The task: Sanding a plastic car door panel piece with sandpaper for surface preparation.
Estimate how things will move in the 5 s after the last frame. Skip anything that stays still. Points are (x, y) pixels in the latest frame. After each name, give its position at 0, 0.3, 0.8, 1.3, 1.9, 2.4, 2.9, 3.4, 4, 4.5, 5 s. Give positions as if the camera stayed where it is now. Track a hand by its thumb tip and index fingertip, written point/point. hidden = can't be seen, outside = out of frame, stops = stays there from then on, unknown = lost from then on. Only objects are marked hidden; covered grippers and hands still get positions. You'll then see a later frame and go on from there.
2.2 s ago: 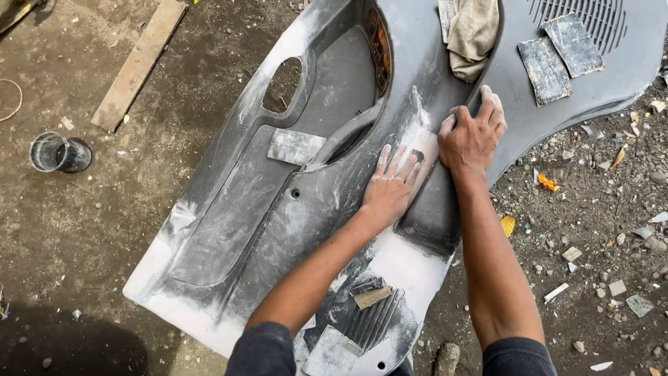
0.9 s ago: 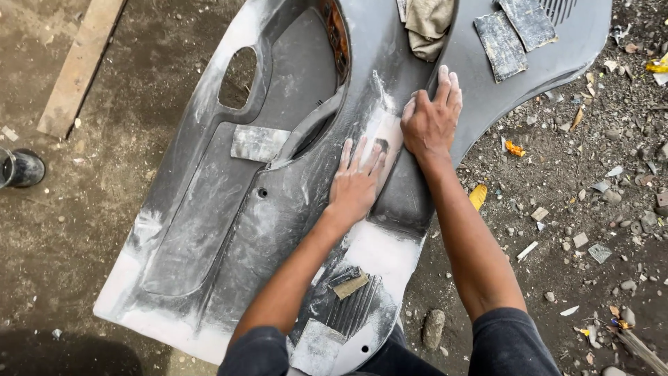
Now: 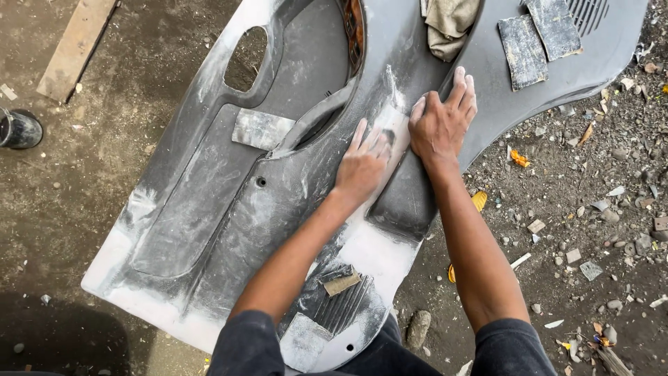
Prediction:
small worn sandpaper piece: (386, 138) (358, 184) (329, 186) (349, 178) (370, 169) hidden hidden hidden hidden hidden hidden
left hand: (379, 154)/(387, 146) (347, 193)/(352, 185) (324, 175)/(331, 170) (313, 169)/(295, 136) (312, 166)/(292, 135) (312, 165)/(292, 136) (313, 165)/(292, 137) (314, 158)/(294, 131) (320, 152)/(300, 124) (321, 143)/(302, 115) (323, 136)/(304, 108)
right hand: (422, 98)/(429, 101) (422, 97)/(428, 99) (334, 216)/(323, 190) (397, 168)/(395, 154) (354, 181)/(379, 160) (341, 173)/(377, 161) (350, 155)/(386, 147) (360, 132)/(391, 125) (359, 159)/(384, 148) (362, 112)/(395, 103) (382, 84)/(402, 81)

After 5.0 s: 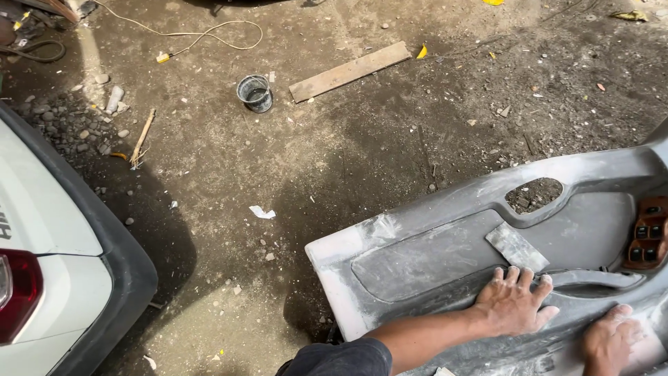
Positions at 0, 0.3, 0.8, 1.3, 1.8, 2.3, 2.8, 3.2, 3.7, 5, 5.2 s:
left hand: (553, 317)/(543, 279) (549, 318)/(542, 281) (548, 319)/(541, 284) (548, 335)/(541, 302) (540, 323)/(536, 291) (540, 324)/(536, 292) (538, 324)/(536, 294) (542, 326)/(539, 294) (537, 327)/(535, 297) stops
right hand: (604, 311)/(613, 320) (578, 320)/(599, 333) (591, 319)/(604, 324) (559, 360)/(583, 364) (540, 343)/(571, 360) (570, 339)/(593, 352) (603, 334)/(623, 345) (556, 345)/(580, 358) (580, 338)/(603, 352) (547, 334)/(565, 346) (565, 341)/(587, 354)

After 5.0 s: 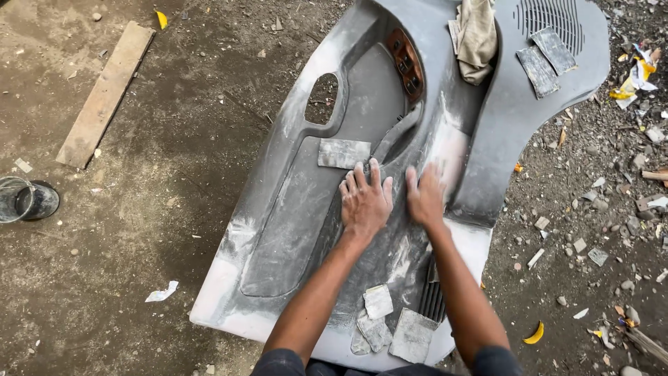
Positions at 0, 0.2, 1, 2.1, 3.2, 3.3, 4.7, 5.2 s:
left hand: (390, 181)/(370, 161) (394, 181)/(375, 161) (397, 183)/(378, 162) (381, 172)/(362, 150) (385, 174)/(366, 154) (387, 175)/(369, 153) (378, 187)/(360, 167) (377, 188)/(359, 167)
right hand: (410, 175)/(429, 167) (420, 170)/(441, 161) (413, 201)/(433, 187) (411, 129)/(431, 130) (411, 156)/(434, 145) (396, 202)/(421, 184) (406, 163)/(433, 153) (397, 183)/(424, 170)

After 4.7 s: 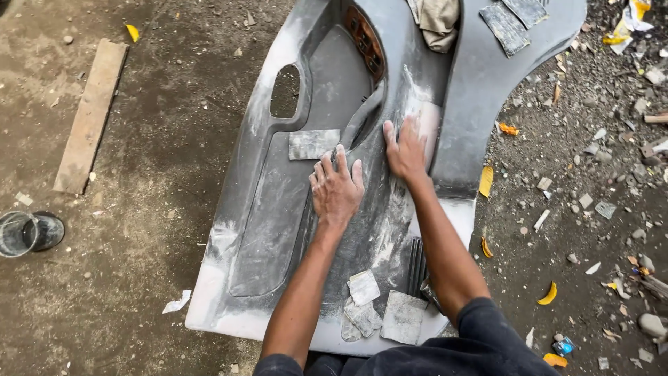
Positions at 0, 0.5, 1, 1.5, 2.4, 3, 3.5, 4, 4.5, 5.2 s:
right hand: (385, 137)/(411, 124) (379, 160)/(404, 143) (378, 189)/(402, 169) (400, 114)/(417, 114) (400, 130)/(416, 118) (390, 160)/(413, 145) (390, 149)/(413, 135) (392, 136)/(417, 127) (399, 118)/(421, 110) (378, 165)/(408, 145)

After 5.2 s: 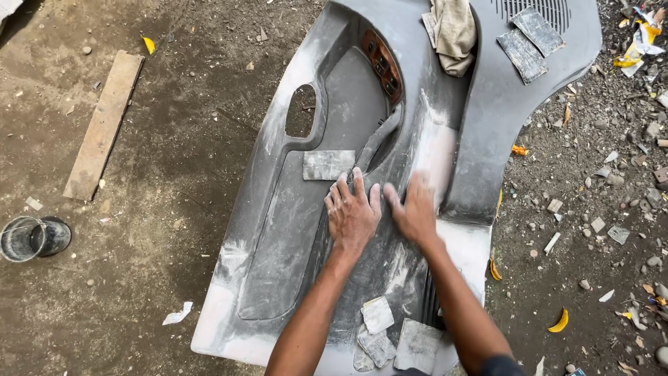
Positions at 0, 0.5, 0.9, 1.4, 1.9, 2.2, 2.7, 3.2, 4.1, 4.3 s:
small worn sandpaper piece: hidden hidden hidden hidden hidden (403, 238) (417, 228) (416, 219) hidden hidden
right hand: (389, 187)/(421, 168) (399, 157)/(425, 144) (395, 171)/(422, 154) (406, 144)/(428, 133) (417, 132)/(441, 124) (408, 233)/(408, 210) (413, 235)/(416, 221) (430, 231)/(429, 212) (431, 181)/(430, 157) (422, 202)/(423, 178)

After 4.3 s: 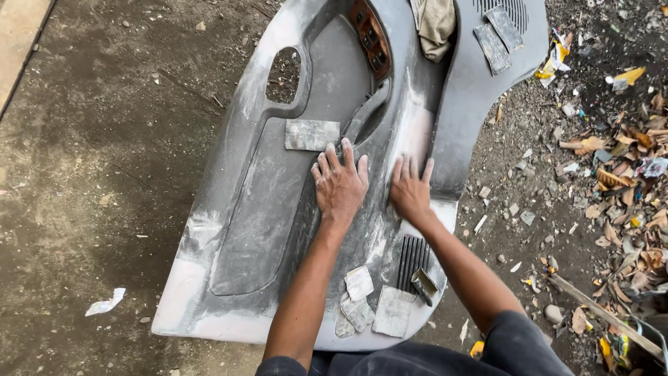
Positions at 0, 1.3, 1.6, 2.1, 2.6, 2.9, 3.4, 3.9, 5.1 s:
right hand: (400, 177)/(401, 154) (401, 171)/(399, 152) (397, 178)/(399, 154) (393, 182)/(401, 154) (389, 187)/(400, 157) (390, 176)/(399, 149) (405, 162)/(403, 137) (401, 175)/(398, 151) (399, 157)/(396, 131)

